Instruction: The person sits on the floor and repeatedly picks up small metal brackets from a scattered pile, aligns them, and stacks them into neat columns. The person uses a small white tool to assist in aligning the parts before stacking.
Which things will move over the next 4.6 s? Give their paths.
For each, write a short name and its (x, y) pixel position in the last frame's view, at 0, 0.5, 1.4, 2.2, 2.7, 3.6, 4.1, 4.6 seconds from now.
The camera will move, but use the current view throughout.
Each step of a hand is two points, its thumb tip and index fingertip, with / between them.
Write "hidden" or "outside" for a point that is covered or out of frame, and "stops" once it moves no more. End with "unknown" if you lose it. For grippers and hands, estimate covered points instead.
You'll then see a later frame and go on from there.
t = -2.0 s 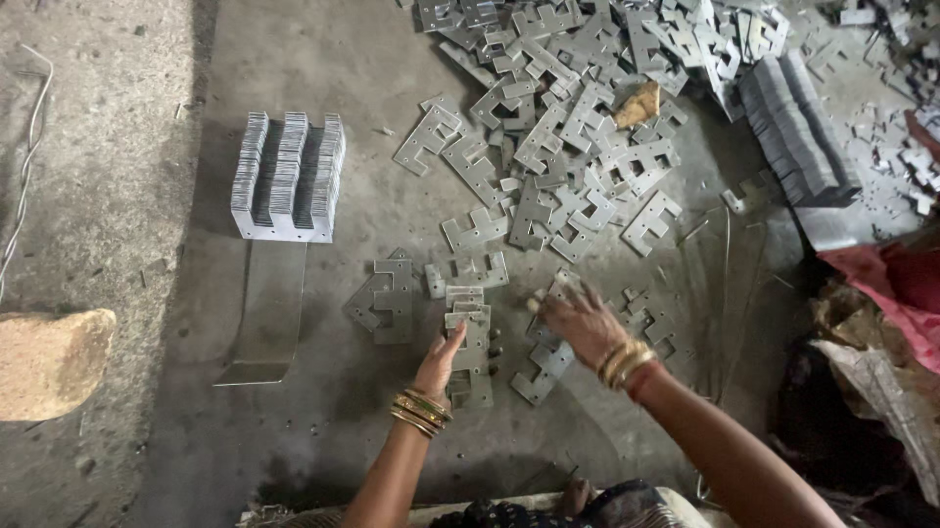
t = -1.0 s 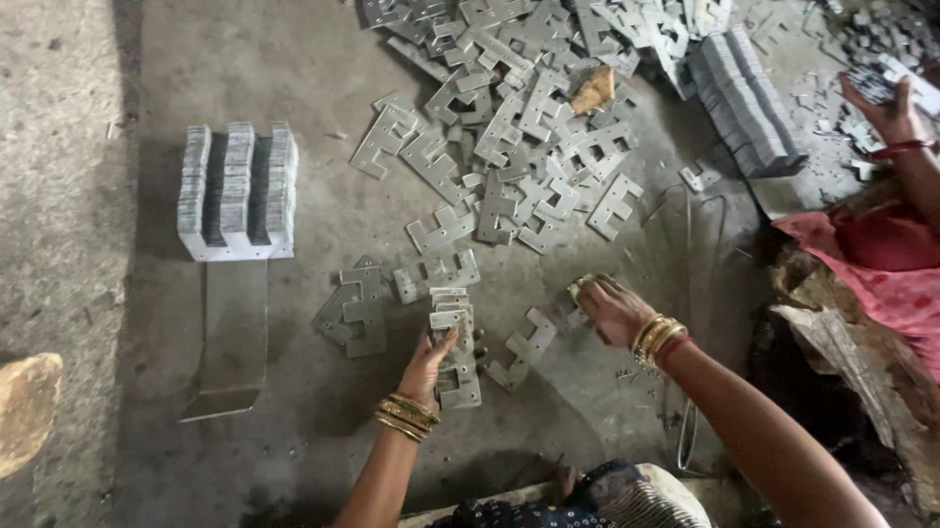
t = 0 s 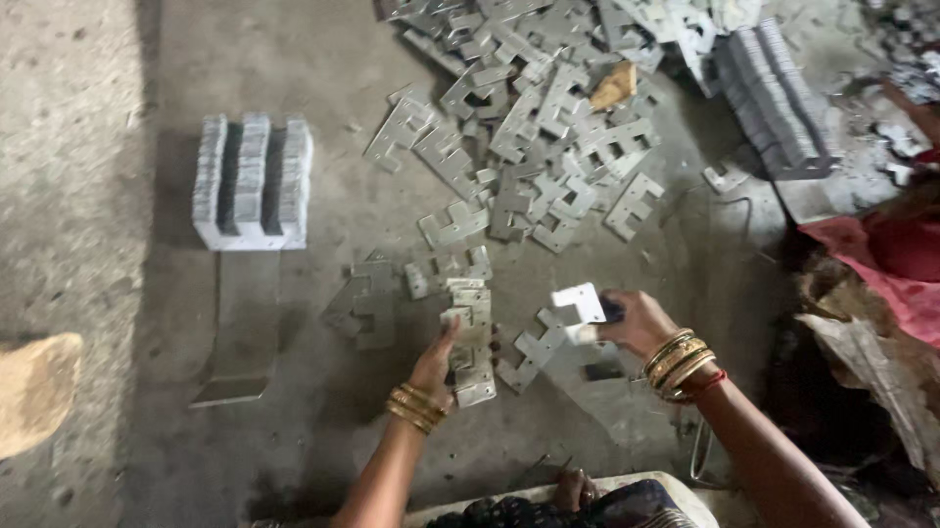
bunch of E-shaped metal plates: (472, 343) (449, 355) (407, 351) (325, 370) (312, 372) (302, 379) (299, 385) (357, 381)
E-shaped metal plate: (532, 351) (519, 356) (444, 355) hidden hidden hidden hidden hidden
E-shaped metal plate: (461, 268) (461, 268) (461, 268) (429, 271) (386, 292) hidden hidden hidden
E-shaped metal plate: (347, 302) (347, 302) (347, 302) (347, 302) (347, 302) (347, 302) (355, 296) (433, 250)
left hand: (454, 321)/(480, 323) (413, 323)/(458, 330) (414, 350)/(387, 324) (257, 355)/(313, 333) (235, 362)/(304, 337) (234, 369)/(298, 339) (225, 378)/(282, 342) (346, 372)/(341, 329)
right hand: (592, 334)/(605, 298) (548, 370)/(513, 343) (449, 345)/(442, 330) (434, 290)/(410, 269) (382, 313)/(360, 285) (357, 296)/(353, 291) (362, 293)/(316, 279) (428, 254)/(427, 243)

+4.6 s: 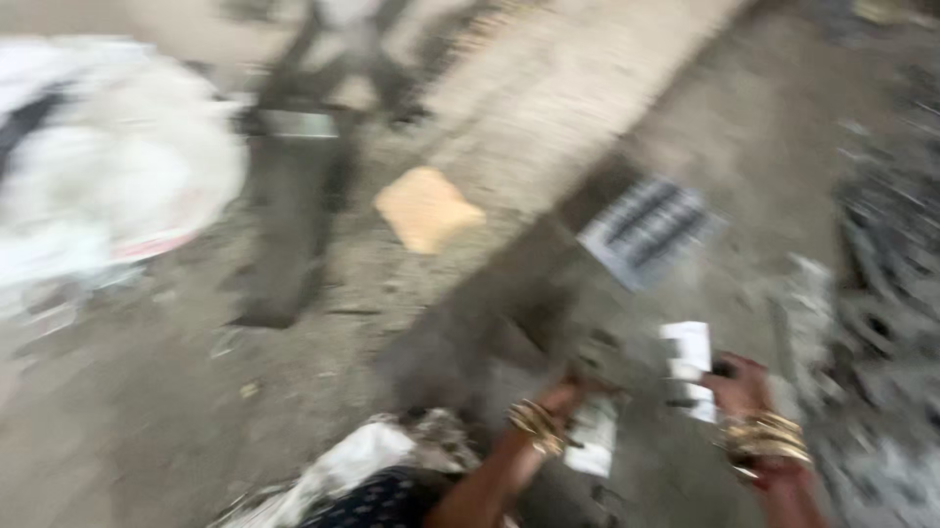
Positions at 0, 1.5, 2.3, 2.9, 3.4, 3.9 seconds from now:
bunch of E-shaped metal plates: (593, 408) (597, 262) hidden hidden hidden hidden
long wire tongs: outside outside outside outside outside (919, 491)
left hand: (598, 396)/(612, 363) (569, 272)/(569, 198) (613, 313)/(623, 253) (618, 357)/(626, 316) (561, 334)/(596, 305) (573, 324)/(601, 298)
right hand: (714, 373)/(716, 364) (606, 290)/(650, 269) outside outside (924, 402)/(928, 401) outside

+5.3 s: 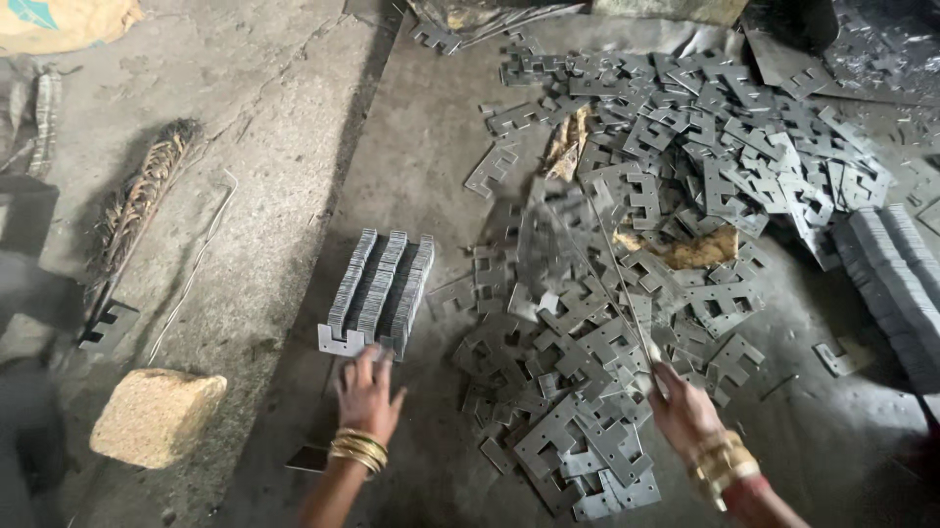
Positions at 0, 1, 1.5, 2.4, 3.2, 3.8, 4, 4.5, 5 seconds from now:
bunch of E-shaped metal plates: hidden hidden hidden hidden hidden (523, 400) (527, 402) (575, 396) (586, 412)
long wire tongs: (624, 301) (606, 396) (647, 370) (785, 427) stops
E-shaped metal plate: hidden hidden hidden hidden (591, 299) (616, 314) (614, 342) (610, 391) (623, 396)
left hand: (404, 391)/(390, 350) (444, 422)/(435, 382) (479, 414)/(479, 387) (540, 328)/(555, 294) (498, 397)/(500, 383) (522, 387)/(521, 373) (523, 383)/(520, 369) (580, 399)/(560, 370) (606, 420)/(584, 382)
right hand: (651, 389)/(654, 363) (682, 515)/(677, 472) (702, 483)/(714, 448) outside/(800, 501) (612, 310)/(608, 281) (640, 324)/(637, 309) (637, 346)/(635, 333) (628, 415)/(628, 375) (656, 432)/(659, 407)

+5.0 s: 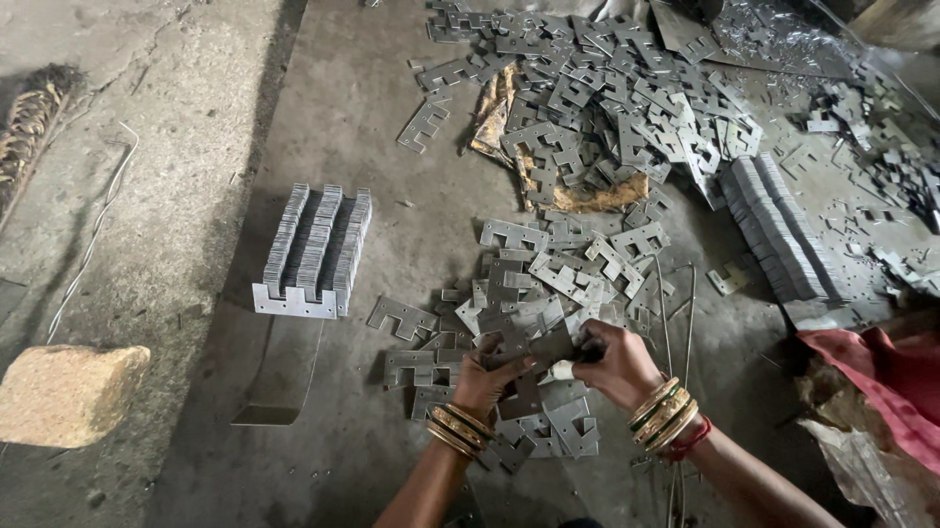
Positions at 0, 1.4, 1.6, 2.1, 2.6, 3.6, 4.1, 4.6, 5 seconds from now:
bunch of E-shaped metal plates: (514, 359) (521, 412) (511, 410) (471, 398) (469, 386) (474, 386) (458, 396) (463, 391) (466, 394)
E-shaped metal plate: (546, 340) (572, 406) (558, 402) hidden hidden hidden hidden hidden hidden
E-shaped metal plate: (566, 276) (566, 276) (566, 276) (553, 261) (478, 336) hidden hidden hidden hidden
left hand: (532, 363)/(511, 333) (535, 383)/(527, 380) (495, 365)/(533, 391) (468, 379)/(465, 377) (424, 348)/(467, 354) (453, 357)/(453, 364) (436, 358)/(439, 369) (445, 365)/(461, 367) (453, 367)/(472, 373)
right hand: (576, 369)/(578, 347) (588, 406)/(582, 389) (571, 391)/(567, 364) (558, 287)/(558, 265) (550, 313)/(529, 289) (528, 327)/(521, 312) (513, 311)/(505, 288) (551, 318)/(516, 304) (542, 321)/(523, 301)

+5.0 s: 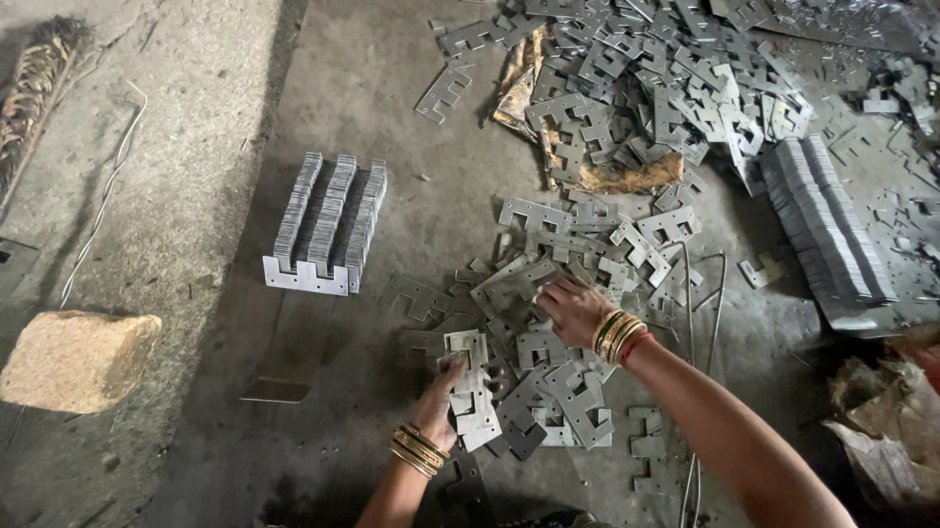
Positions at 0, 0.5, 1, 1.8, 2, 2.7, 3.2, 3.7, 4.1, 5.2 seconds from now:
bunch of E-shaped metal plates: (472, 389) (487, 397) (466, 399) (476, 403) (478, 405) (487, 407) (485, 411) (486, 412) (488, 407) (459, 413)
left hand: (461, 361)/(479, 367) (457, 356)/(474, 363) (433, 360)/(477, 367) (433, 367)/(481, 372) (439, 369)/(470, 367) (447, 366)/(475, 367) (450, 369)/(469, 373) (457, 367)/(495, 379) (448, 362)/(458, 365) (416, 370)/(441, 365)
right hand: (557, 318)/(539, 295) (514, 321)/(502, 297) (530, 278)/(531, 270) (580, 315)/(556, 292) (573, 315)/(563, 298) (563, 349)/(558, 330) (586, 318)/(559, 301) (582, 335)/(560, 298) (570, 387)/(570, 355) (518, 408)/(496, 388)

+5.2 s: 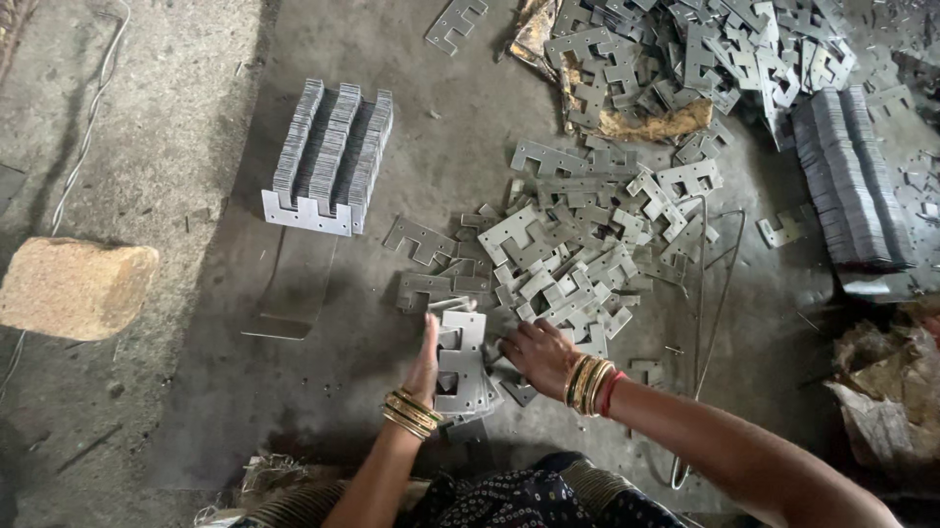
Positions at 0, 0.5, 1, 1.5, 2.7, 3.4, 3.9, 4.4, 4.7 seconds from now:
bunch of E-shaped metal plates: (463, 362) (441, 358) (483, 356) (485, 360) (485, 366) (490, 375) (476, 367) (477, 359) (491, 364)
left hand: (422, 317)/(446, 314) (401, 316)/(438, 317) (451, 314)/(495, 335) (458, 321)/(482, 330) (470, 332)/(489, 338) (470, 336)/(493, 345) (445, 326)/(464, 321) (455, 328)/(475, 332) (476, 340)/(492, 341)
right hand: (523, 360)/(502, 339) (530, 363)/(516, 352) (571, 314)/(543, 289) (571, 326)/(554, 311) (590, 381)/(580, 358) (579, 364)/(557, 341) (579, 371)/(552, 345) (618, 355)/(612, 346) (619, 364)/(605, 344)

